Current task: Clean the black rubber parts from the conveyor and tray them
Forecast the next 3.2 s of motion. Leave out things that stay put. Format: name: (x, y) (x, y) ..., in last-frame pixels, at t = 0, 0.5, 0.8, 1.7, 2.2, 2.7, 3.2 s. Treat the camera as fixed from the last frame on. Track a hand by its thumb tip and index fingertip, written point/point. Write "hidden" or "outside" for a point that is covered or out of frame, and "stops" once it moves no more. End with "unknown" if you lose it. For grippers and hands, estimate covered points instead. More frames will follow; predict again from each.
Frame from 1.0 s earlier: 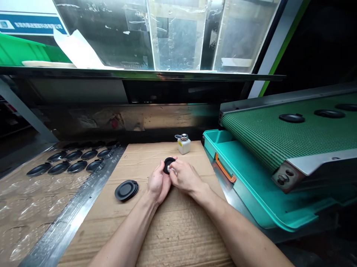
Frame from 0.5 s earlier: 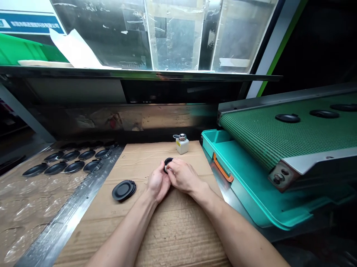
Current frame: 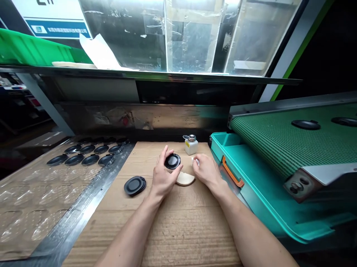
black round rubber cap: (172, 161) (172, 162) (181, 161) (157, 161) (147, 153) (158, 151) hidden
small white cotton wipe: (193, 159) (194, 165) (185, 157) hidden hidden hidden hidden
black round rubber cap: (306, 125) (306, 125) (306, 125) (306, 125) (306, 125) (306, 125) (309, 114)
left hand: (182, 166)/(168, 147) (182, 167)/(164, 145) (182, 163)/(184, 155) (160, 159)/(154, 153) (148, 156)/(147, 149) (202, 123)/(195, 125) (320, 117)/(303, 115)
right hand: (196, 161)/(195, 164) (195, 165)/(195, 167) (188, 157)/(186, 158) (194, 167)/(193, 166) (192, 168)/(191, 168) (192, 169)/(191, 162) (192, 167)/(190, 160)

